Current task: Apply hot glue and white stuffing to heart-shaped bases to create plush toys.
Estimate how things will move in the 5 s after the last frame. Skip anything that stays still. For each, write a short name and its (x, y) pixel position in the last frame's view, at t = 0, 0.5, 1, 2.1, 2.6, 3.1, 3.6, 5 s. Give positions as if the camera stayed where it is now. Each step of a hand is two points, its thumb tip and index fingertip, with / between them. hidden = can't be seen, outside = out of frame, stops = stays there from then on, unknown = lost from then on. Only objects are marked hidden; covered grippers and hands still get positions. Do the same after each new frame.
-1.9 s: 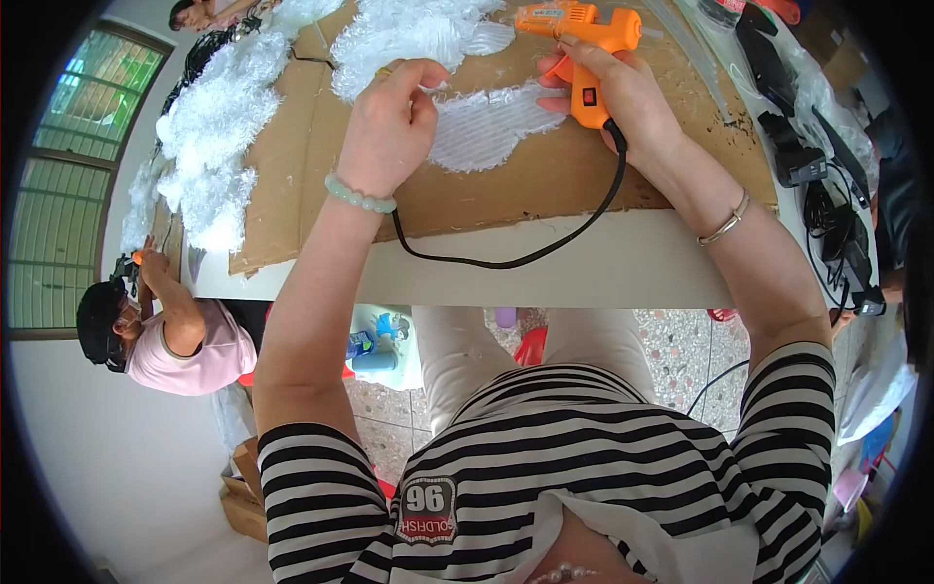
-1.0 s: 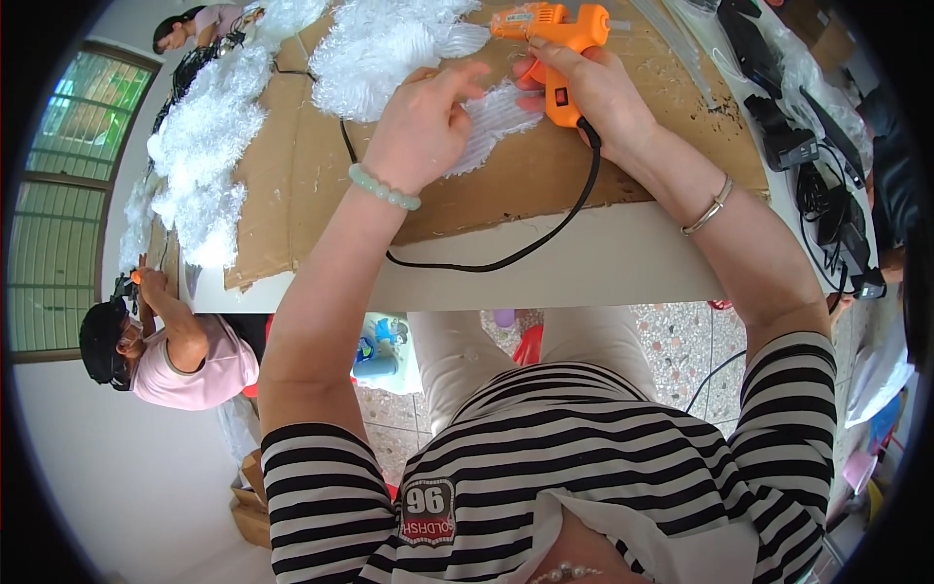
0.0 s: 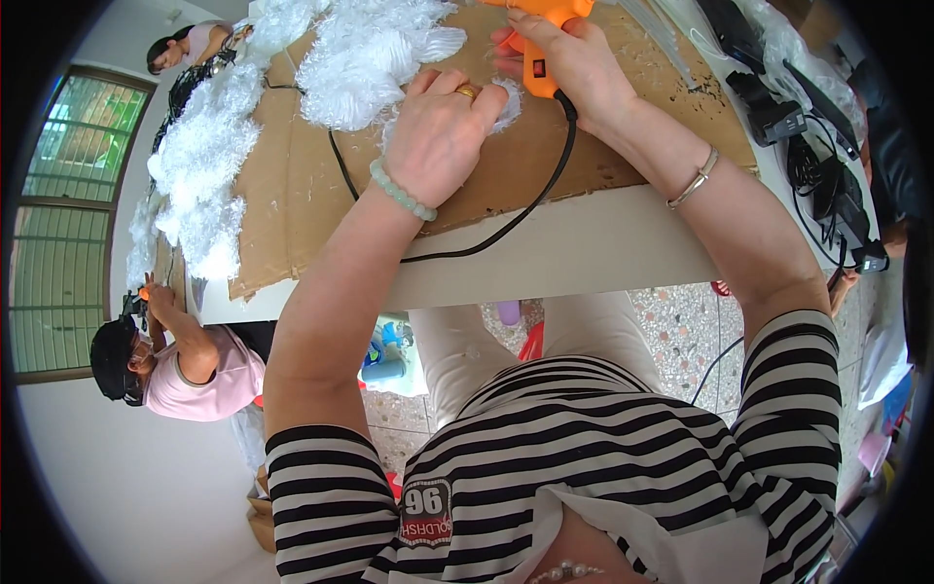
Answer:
orange hot glue gun: (546, 12) (544, 11) (528, 19) (477, 83) (478, 88) (478, 92) (489, 100) (496, 36)
left hand: (474, 115)/(492, 101) (368, 109)/(364, 93) (364, 151)/(364, 150) (390, 135)/(396, 135) (383, 135)/(394, 134) (382, 136)/(393, 135) (382, 137)/(392, 133) (402, 137)/(397, 132)
right hand: (519, 15)/(508, 16) (510, 25)/(507, 32) (503, 38)/(499, 42) (475, 117)/(483, 112) (478, 124)/(494, 124) (484, 128)/(496, 127) (496, 137)/(509, 135) (495, 56)/(494, 79)

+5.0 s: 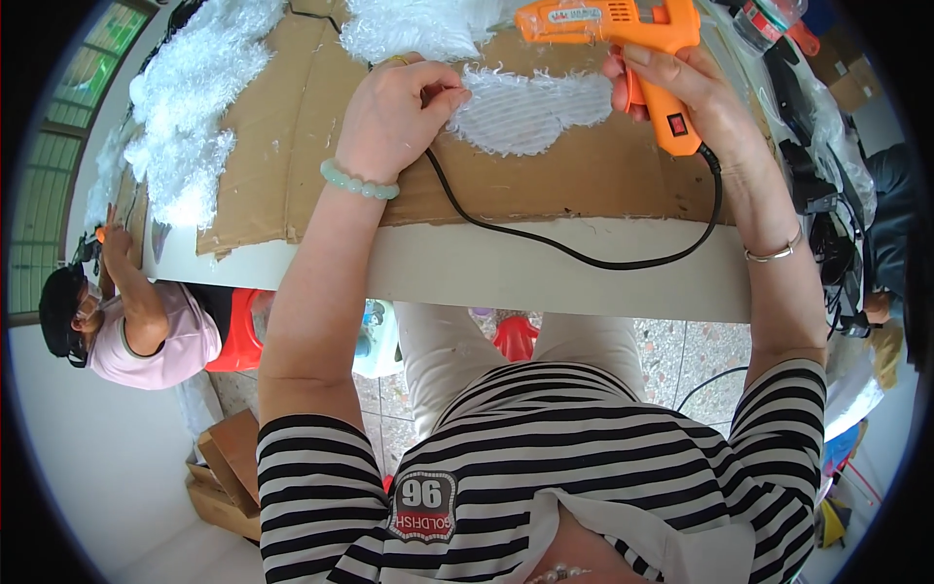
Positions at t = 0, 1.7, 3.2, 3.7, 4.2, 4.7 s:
orange hot glue gun: (636, 29) (595, 42) (726, 163) (697, 128) stops
left hand: (456, 92)/(450, 85) (431, 97)/(430, 89) (505, 94)/(520, 92) (503, 104)/(520, 101) (517, 110)/(525, 111) (530, 114)/(525, 116)
right hand: (633, 49)/(607, 67) (577, 51)/(547, 60) (705, 193)/(698, 162) (672, 146)/(668, 135) (675, 151)/(678, 158) (672, 146)/(675, 147)

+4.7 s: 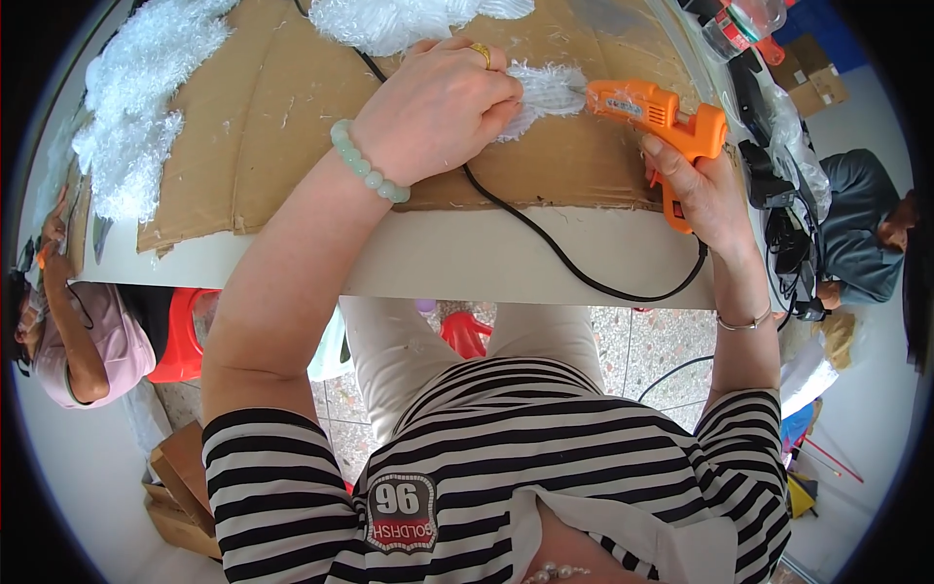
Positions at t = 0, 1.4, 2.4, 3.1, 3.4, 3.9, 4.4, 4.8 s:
orange hot glue gun: (668, 121) (681, 108) (641, 42) (645, 42) (654, 43) (650, 39) (651, 45) (657, 49)
left hand: (509, 103)/(501, 104) (484, 70)/(500, 66) (539, 102)/(541, 93) (511, 77)/(498, 69) (558, 80)/(543, 60) (530, 70)/(564, 41) (520, 69)/(553, 57) (508, 68)/(528, 51)
right hand: (647, 141)/(646, 142) (672, 126)/(650, 124) (624, 32)/(599, 51) (631, 31)/(602, 41) (647, 29)/(620, 36) (640, 28)/(622, 20) stops

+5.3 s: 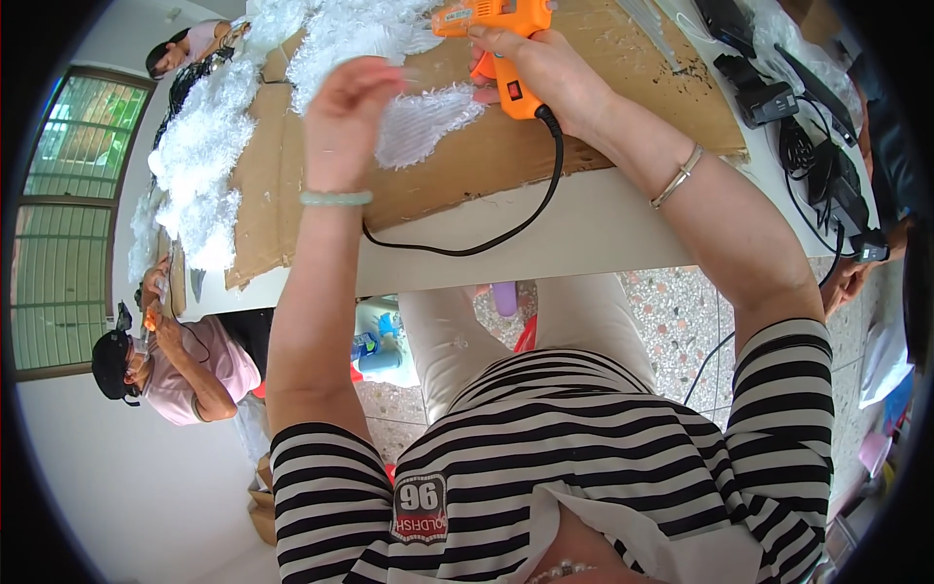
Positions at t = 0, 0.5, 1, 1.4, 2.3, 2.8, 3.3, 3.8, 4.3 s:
orange hot glue gun: (502, 20) (535, 10) (545, 77) (540, 86) (517, 93) (496, 106) (466, 106) (451, 107) (500, 58)
left hand: (390, 88)/(390, 63) (388, 144)/(387, 132) (427, 170)/(426, 161) (427, 169)/(427, 160) (415, 170)/(415, 164) (363, 150)/(363, 126) (371, 155)/(373, 124) stops
right hand: (475, 32)/(469, 50) (501, 5)/(483, 20) (534, 101)/(537, 92) (532, 119)/(535, 109) (515, 124)/(522, 113) (488, 144)/(496, 126) (454, 146)/(474, 129) (439, 143)/(461, 128) (486, 88)/(489, 90)

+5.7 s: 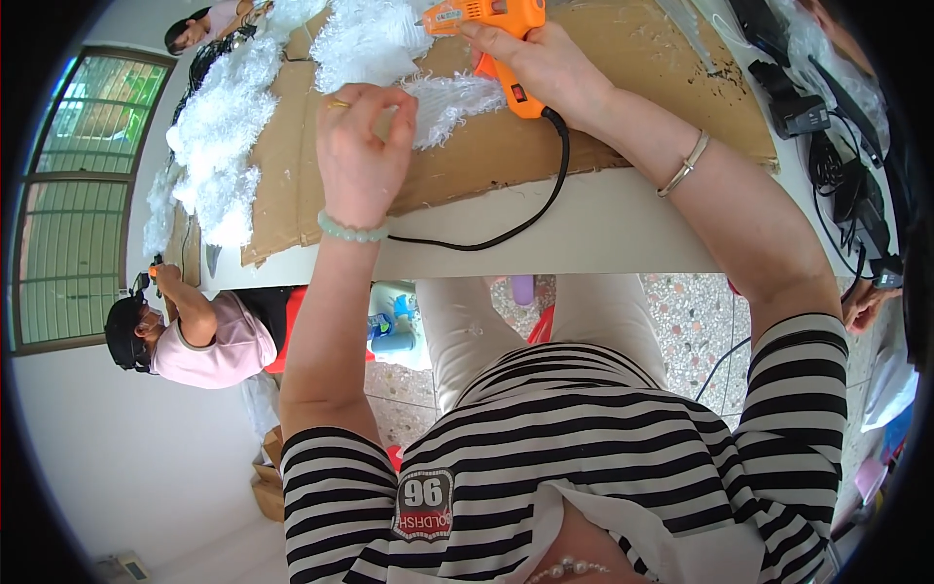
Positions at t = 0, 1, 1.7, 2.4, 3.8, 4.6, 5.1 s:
left hand: (405, 110)/(404, 101) (407, 140)/(393, 119) (413, 121)/(409, 115) (383, 136)/(375, 130) (382, 122)/(396, 114) (383, 143)/(409, 130) (381, 99)/(407, 85)
right hand: (460, 30)/(475, 50) (468, 31)/(474, 55) (479, 33)/(466, 33) (479, 33)/(467, 33) (478, 35)/(460, 34) (476, 34)/(462, 32) (468, 32)/(474, 54)

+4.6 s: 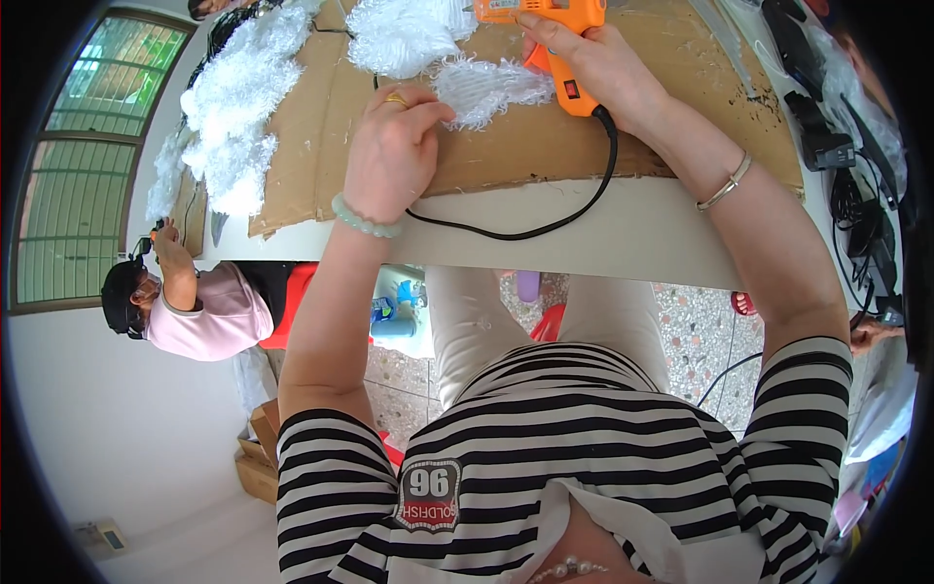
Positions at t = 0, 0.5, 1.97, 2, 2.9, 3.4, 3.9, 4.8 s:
orange hot glue gun: (555, 15) (552, 15) (526, 10) (522, 9) (573, 1) outside (586, 7) (576, 7)
white ribbed wing-shaped fabric base: (486, 89) (486, 89) (489, 111) (488, 112) (495, 105) (397, 98) (195, 162) hidden
left hand: (417, 123)/(445, 113) (417, 79)/(445, 68) (482, 112)/(467, 66) (483, 111)/(465, 65) (476, 114)/(449, 96) (385, 106)/(383, 90) (181, 160)/(181, 149) (349, 83)/(348, 71)
right hand: (527, 25)/(510, 22) (522, 22)/(521, 45) (501, 17)/(489, 27) (494, 23)/(486, 34) (546, 4)/(537, 15) outside/(557, 10) (572, 1)/(560, 13) (553, 11)/(548, 22)

